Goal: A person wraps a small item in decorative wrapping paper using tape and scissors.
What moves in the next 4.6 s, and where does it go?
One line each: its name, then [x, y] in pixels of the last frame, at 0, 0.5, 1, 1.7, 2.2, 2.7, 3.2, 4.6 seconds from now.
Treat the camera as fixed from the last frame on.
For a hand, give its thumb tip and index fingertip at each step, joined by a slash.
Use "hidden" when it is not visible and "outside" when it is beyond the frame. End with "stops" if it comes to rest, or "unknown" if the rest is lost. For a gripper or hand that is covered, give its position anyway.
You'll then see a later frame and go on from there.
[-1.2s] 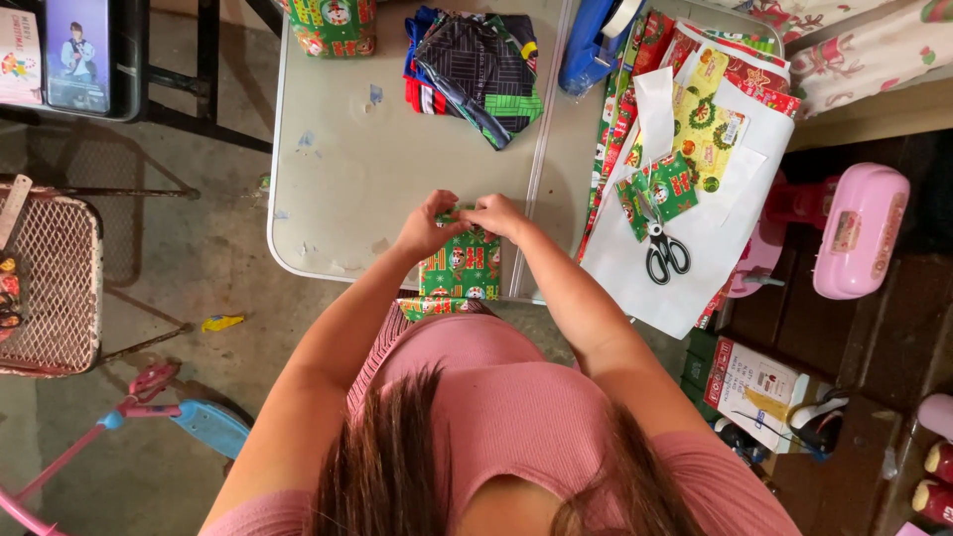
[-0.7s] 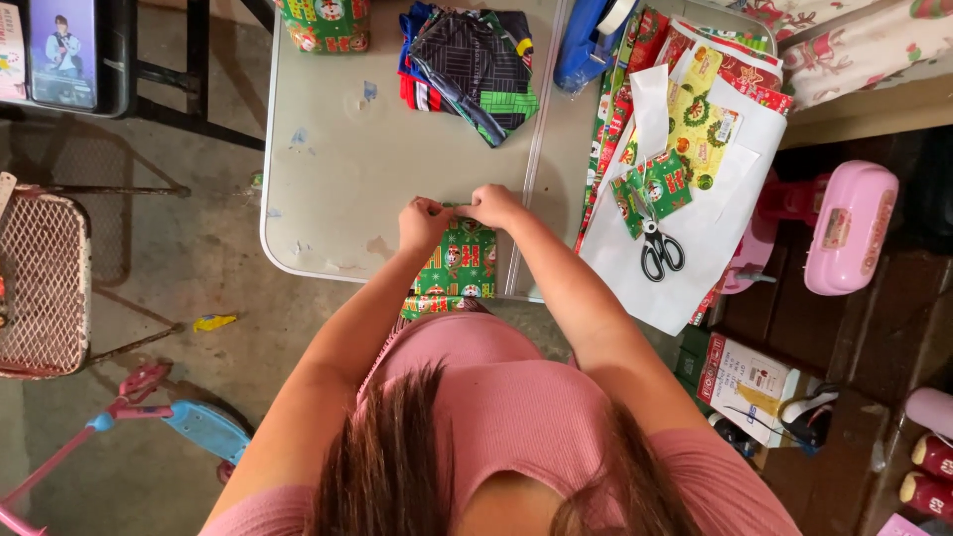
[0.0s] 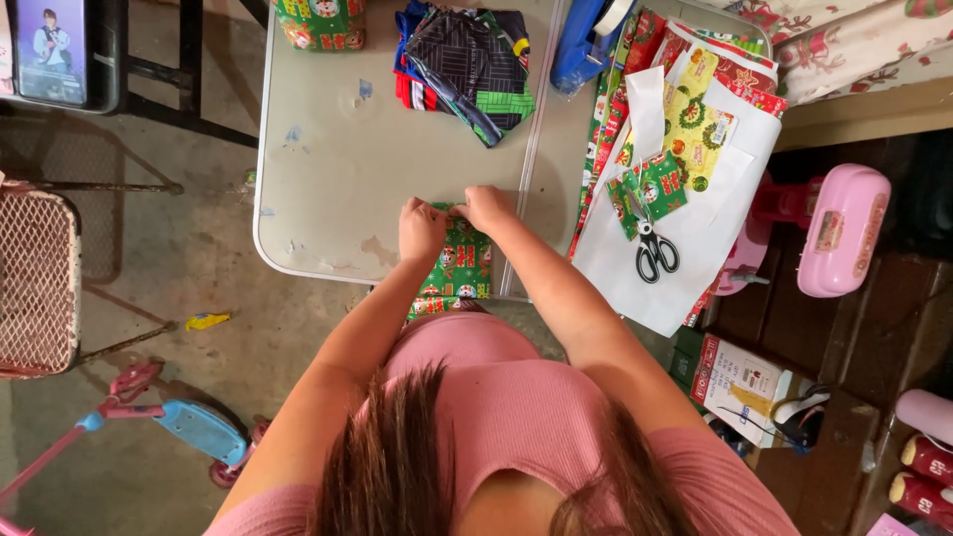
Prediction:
long folded green Christmas wrapping paper: [456, 262] [455, 262] [459, 262] [455, 261] [450, 256] [454, 261] [453, 269] [426, 222]
left hand: [445, 215]/[435, 221] [442, 216]/[435, 222] [445, 217]/[437, 221] [429, 212]/[405, 208] [458, 262]/[441, 207] [444, 220]/[441, 215] [447, 217]/[457, 203] [366, 222]/[355, 195]
right hand: [452, 209]/[470, 211] [465, 213]/[491, 204] [454, 212]/[464, 208] [453, 212]/[469, 212] [457, 213]/[472, 209] [476, 292]/[492, 296] [461, 307]/[474, 307] [512, 103]/[537, 110]

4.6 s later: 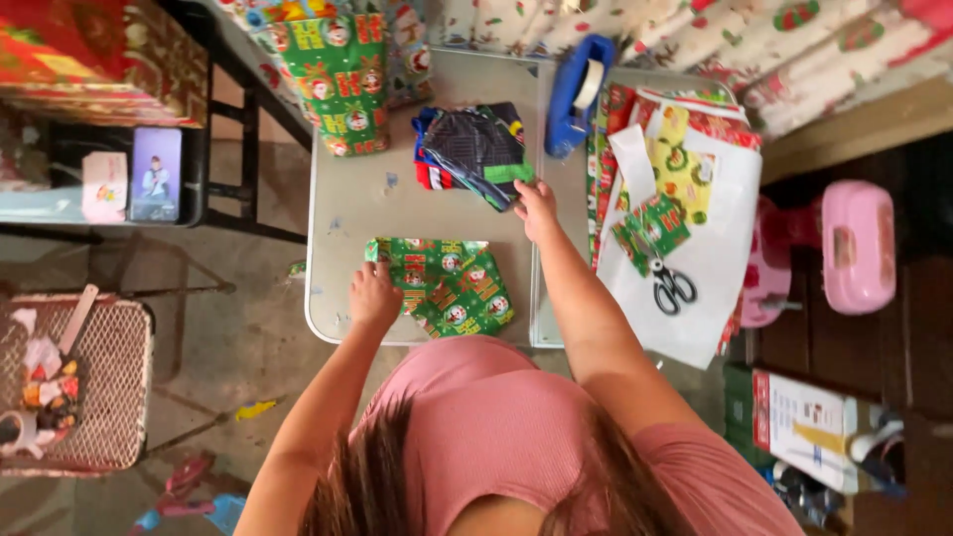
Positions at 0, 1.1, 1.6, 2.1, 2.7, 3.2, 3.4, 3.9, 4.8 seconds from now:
long folded green Christmas wrapping paper: [447, 283] [461, 293] [461, 293] [461, 293] [481, 270] [475, 274] [477, 272] [479, 273] [467, 290]
folded black garment with green patch: [479, 149] [476, 162] [526, 257] [545, 266] [574, 223] stops
black-handled scissors: [663, 274] [663, 274] [663, 274] [663, 274] [663, 274] [656, 279] [655, 281] [585, 369] [528, 357]
left hand: [394, 290]/[383, 268] [491, 173]/[482, 170] [519, 245]/[544, 224] [494, 232]/[482, 238] [523, 257]/[534, 234] [516, 247]/[515, 240] [497, 248]/[498, 226] [487, 244]/[487, 238] [475, 260]/[474, 257]
right hand: [509, 173]/[532, 176] [507, 165]/[523, 164] [576, 212]/[550, 215] [576, 278]/[579, 257] [639, 241]/[650, 229] [662, 302]/[678, 283] [660, 302]/[676, 288] [585, 380]/[582, 356] [520, 359]/[518, 346]

